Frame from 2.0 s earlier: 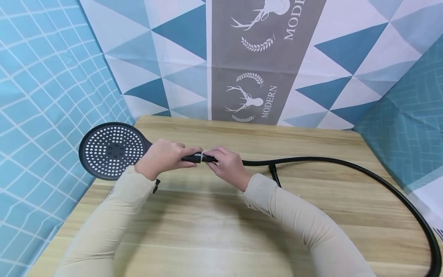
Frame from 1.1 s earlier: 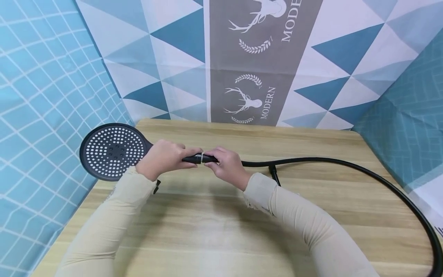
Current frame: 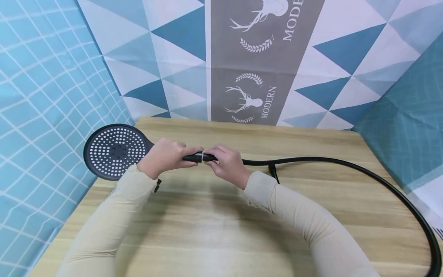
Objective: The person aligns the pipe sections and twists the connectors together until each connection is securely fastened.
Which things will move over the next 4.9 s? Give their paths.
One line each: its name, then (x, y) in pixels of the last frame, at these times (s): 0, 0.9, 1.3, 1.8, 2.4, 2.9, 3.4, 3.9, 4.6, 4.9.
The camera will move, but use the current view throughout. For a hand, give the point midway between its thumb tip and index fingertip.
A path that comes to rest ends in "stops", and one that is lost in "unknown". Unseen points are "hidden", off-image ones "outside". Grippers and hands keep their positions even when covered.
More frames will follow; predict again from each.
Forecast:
dark round shower head: (127, 152) (127, 152) (124, 151) (124, 153) (125, 153) (125, 154) (124, 157) (125, 164) (130, 178) (131, 175)
left hand: (193, 157) (194, 158) (192, 160) (192, 161) (192, 161) (191, 159) (187, 159) (181, 165) (181, 178) (181, 179)
right hand: (200, 158) (201, 159) (200, 159) (200, 160) (199, 161) (199, 160) (195, 159) (198, 162) (199, 176) (200, 176)

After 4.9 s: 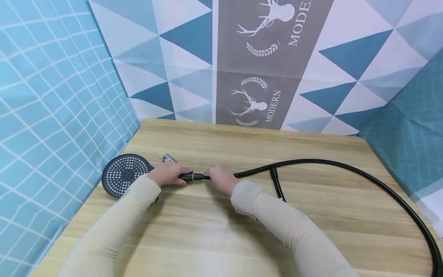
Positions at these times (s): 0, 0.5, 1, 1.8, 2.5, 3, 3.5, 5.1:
left hand: (185, 179) (185, 180) (183, 172) (168, 151) (166, 155) (163, 159) (165, 164) (161, 167)
right hand: (204, 176) (203, 181) (216, 182) (259, 177) (278, 173) (277, 176) (275, 182) (267, 177)

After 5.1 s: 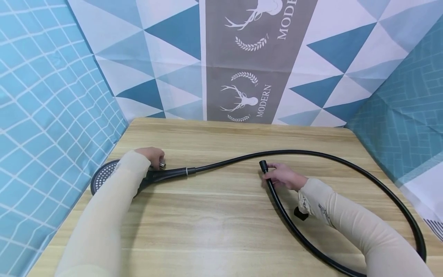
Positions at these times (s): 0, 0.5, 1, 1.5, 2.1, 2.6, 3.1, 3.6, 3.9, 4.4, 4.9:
black flexible shower hose: (361, 170) (361, 171) (363, 172) (366, 172) (360, 162) (357, 160) (354, 158) (353, 158) (351, 156) (346, 153) (346, 154)
small silver metal pipe fitting: (161, 162) (176, 149) (195, 145) (202, 140) (206, 142) (215, 146) (220, 153) (223, 156) stops
left hand: (152, 167) (170, 154) (189, 148) (197, 140) (201, 142) (211, 147) (216, 155) (219, 158) stops
right hand: (260, 172) (256, 166) (258, 166) (259, 161) (253, 163) (245, 164) (239, 167) (237, 167) (236, 168) (234, 170) (233, 171)

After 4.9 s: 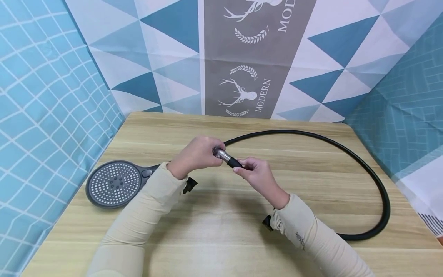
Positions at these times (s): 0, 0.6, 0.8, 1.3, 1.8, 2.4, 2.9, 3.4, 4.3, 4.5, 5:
left hand: (217, 157) (217, 159) (216, 160) (222, 154) (221, 148) (222, 151) (222, 149) (221, 150) (219, 157) (219, 159) (219, 162)

